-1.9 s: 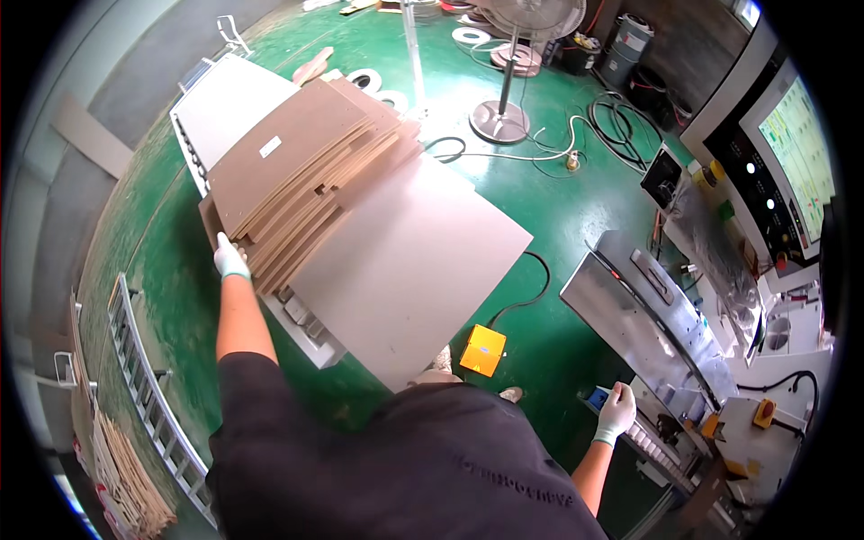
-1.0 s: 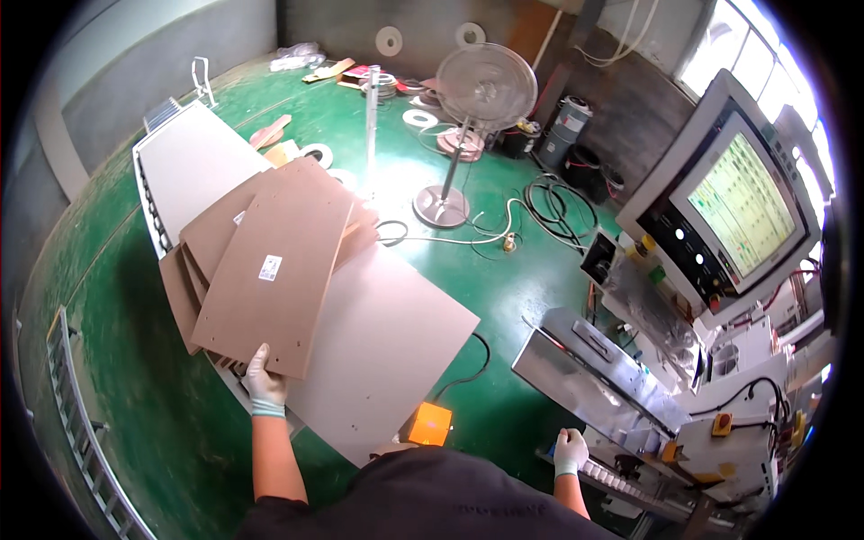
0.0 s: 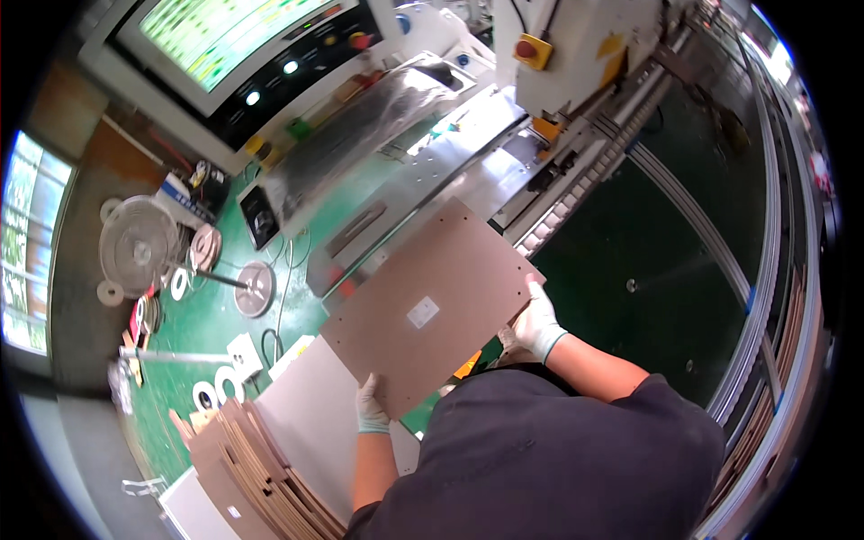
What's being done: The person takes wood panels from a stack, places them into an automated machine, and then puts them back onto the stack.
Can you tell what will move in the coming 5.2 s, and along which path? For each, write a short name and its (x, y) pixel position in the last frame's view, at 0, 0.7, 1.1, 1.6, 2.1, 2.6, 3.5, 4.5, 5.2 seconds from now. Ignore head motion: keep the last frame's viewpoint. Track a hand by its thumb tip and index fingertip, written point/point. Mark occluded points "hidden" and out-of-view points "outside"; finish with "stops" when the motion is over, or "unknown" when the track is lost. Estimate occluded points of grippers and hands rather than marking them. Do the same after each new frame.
long brown drilled wood panel: (425, 310) (516, 189) (567, 143) (607, 124) (623, 107) hidden hidden hidden hidden
small brown wood panel: (228, 505) hidden hidden hidden hidden (238, 509) (272, 520) (505, 273) (533, 190)
left hand: (374, 374)/(372, 358) (440, 271)/(441, 276) (508, 210)/(521, 228) (487, 258)/(484, 259) (382, 384)/(390, 386) (303, 539)/(305, 536) (320, 532)/(319, 521) (410, 281)/(412, 276) (385, 284)/(382, 289)
right hand: (530, 274)/(506, 277) (515, 256)/(522, 264) (578, 190)/(584, 189) (574, 181)/(584, 180) (494, 286)/(486, 273) (462, 282)/(475, 278) (459, 281)/(469, 275) (560, 295)/(549, 297) (563, 249)/(540, 252)

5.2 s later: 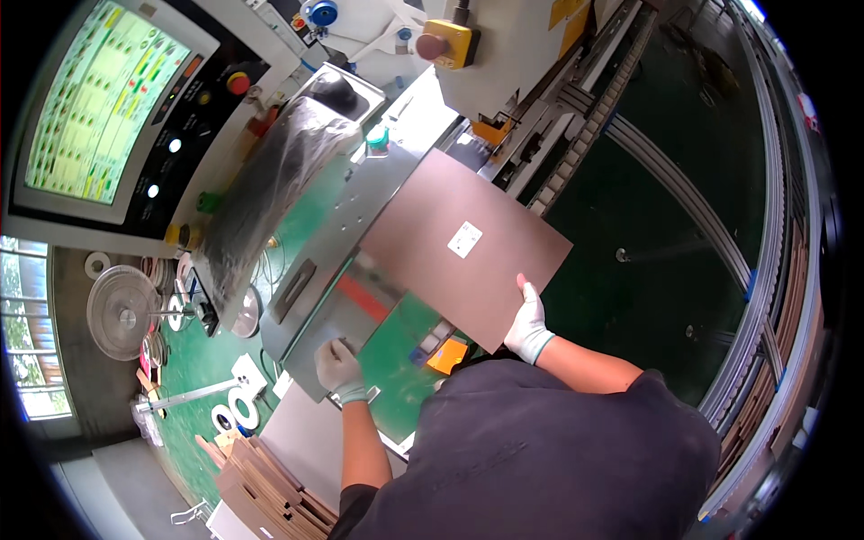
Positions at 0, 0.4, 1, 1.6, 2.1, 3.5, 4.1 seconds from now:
small brown wood panel: (464, 243) (501, 189) (561, 128) (569, 155) hidden hidden hidden
long brown drilled wood panel: (270, 527) (270, 527) (270, 527) (270, 527) (274, 520) (339, 459) (387, 360)
left hand: (336, 341)/(336, 343) (333, 336)/(335, 337) (334, 338)/(333, 337) (336, 498)/(339, 494) outside (366, 531)/(358, 509) (367, 435)/(371, 413)
right hand: (523, 275)/(498, 278) (563, 222)/(542, 223) (607, 159)/(595, 153) (435, 298)/(444, 292) (421, 305)/(439, 301) (379, 367)/(379, 369) (486, 324)/(476, 314)

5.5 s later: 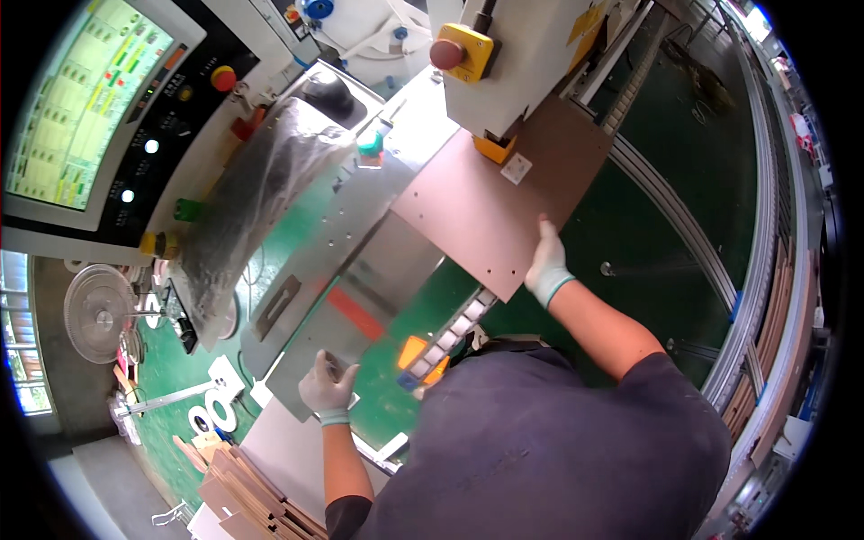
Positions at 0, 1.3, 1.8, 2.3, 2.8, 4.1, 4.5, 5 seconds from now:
square brown wood panel: outside outside outside outside outside (419, 351) (452, 298) (512, 216)
left hand: (360, 366)/(326, 354) (349, 474)/(341, 469) outside outside/(304, 537) outside/(332, 533) (367, 368)/(386, 353) (377, 345)/(399, 340) (405, 350)/(413, 351)
right hand: (543, 217)/(531, 219) (414, 340)/(419, 331) (427, 309)/(436, 300) (437, 301)/(443, 293) (430, 312)/(436, 304) (487, 335)/(474, 332) (465, 347)/(456, 346) (561, 246)/(547, 243)

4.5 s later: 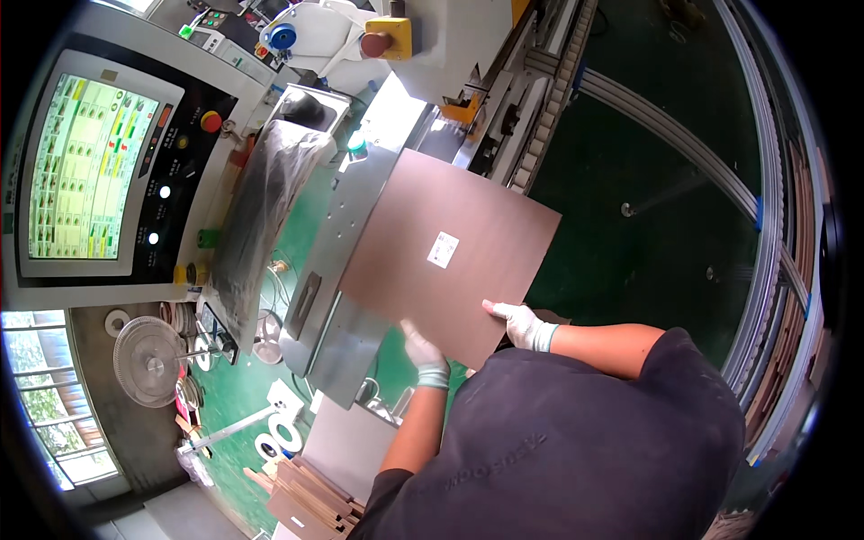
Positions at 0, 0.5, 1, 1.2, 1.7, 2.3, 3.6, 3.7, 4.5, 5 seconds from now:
square brown wood panel: (445, 251) (484, 165) (542, 93) (564, 73) (564, 73) hidden hidden hidden hidden hidden
square brown wood panel: (297, 520) (297, 520) (297, 520) (297, 520) (297, 520) outside outside outside (426, 360) (436, 276)
left hand: (403, 321)/(425, 313) (429, 320)/(438, 320) (409, 324)/(422, 325) (419, 316)/(427, 318) (424, 396)/(419, 390) outside/(404, 535) outside outside (383, 380)/(386, 365) (358, 347)/(349, 339)
right hand: (484, 304)/(477, 307) (555, 187)/(543, 188) (561, 146)/(546, 147) (510, 212)/(504, 213) (435, 308)/(450, 300) (420, 299)/(444, 289) (418, 314)/(437, 304) (405, 325)/(424, 324) (521, 296)/(516, 296) (502, 293)/(496, 290)

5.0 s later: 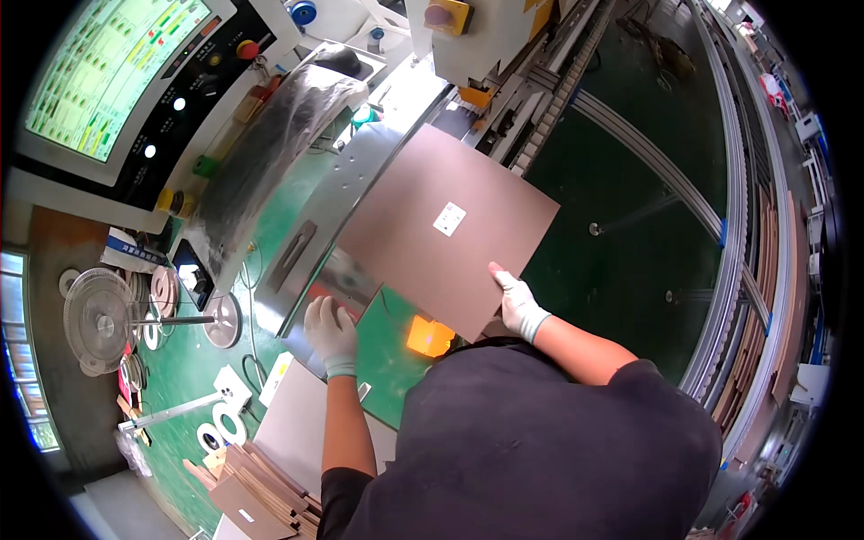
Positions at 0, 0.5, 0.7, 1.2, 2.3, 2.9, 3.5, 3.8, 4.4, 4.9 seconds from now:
square brown wood panel: (448, 224) (478, 168) (504, 141) (532, 94) hidden hidden hidden hidden hidden hidden
square brown wood panel: outside outside outside outside outside outside (292, 456) (333, 349) (459, 255) (449, 219)
left hand: (341, 309)/(332, 299) (343, 313)/(332, 302) (344, 316)/(332, 303) (364, 337)/(345, 325) outside outside (365, 462)/(356, 450) (405, 376)/(394, 357) (429, 331)/(437, 335) (360, 256)/(338, 245)
right hand: (495, 264)/(486, 264) (545, 193)/(528, 199) (571, 160)/(553, 161) (521, 168)/(514, 172) (427, 230)/(437, 226) (415, 252)/(427, 245) (388, 412)/(361, 388) (426, 339)/(408, 319) (506, 298)/(501, 285) (486, 265)/(480, 266)

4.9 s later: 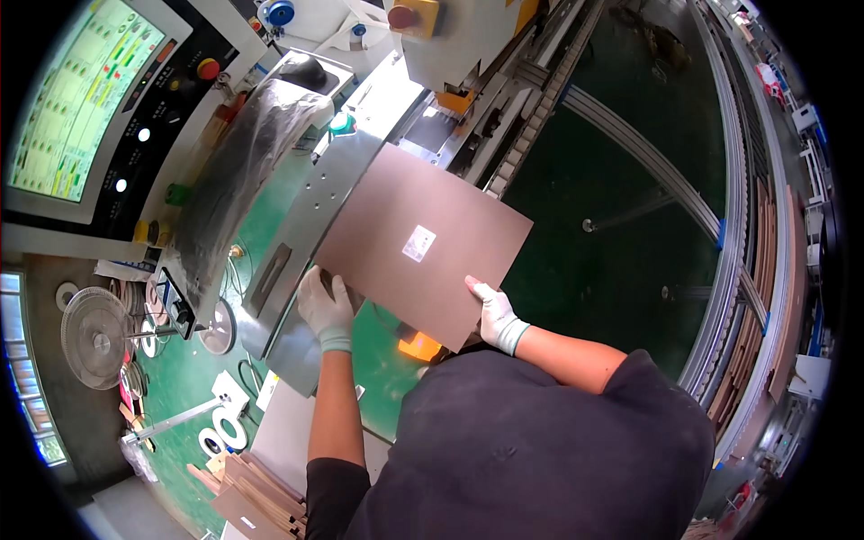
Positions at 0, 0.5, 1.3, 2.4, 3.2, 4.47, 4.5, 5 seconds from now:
square brown wood panel: (423, 243) (464, 171) (525, 90) hidden hidden hidden hidden hidden
square brown drilled wood panel: (247, 520) (247, 520) (247, 520) (255, 523) (287, 511) (413, 261) (413, 256) (458, 172)
left hand: (337, 277)/(315, 267) (334, 271)/(315, 266) (376, 326)/(355, 312) (292, 523)/(299, 523) (330, 505)/(324, 495) (334, 363)/(317, 349) stops
right hand: (468, 282)/(462, 281) (536, 191)/(522, 196) (460, 199)/(462, 189) (392, 278)/(408, 271) (374, 317)/(380, 310) (463, 287)/(457, 288) (463, 282)/(455, 283) (518, 196)/(500, 201)

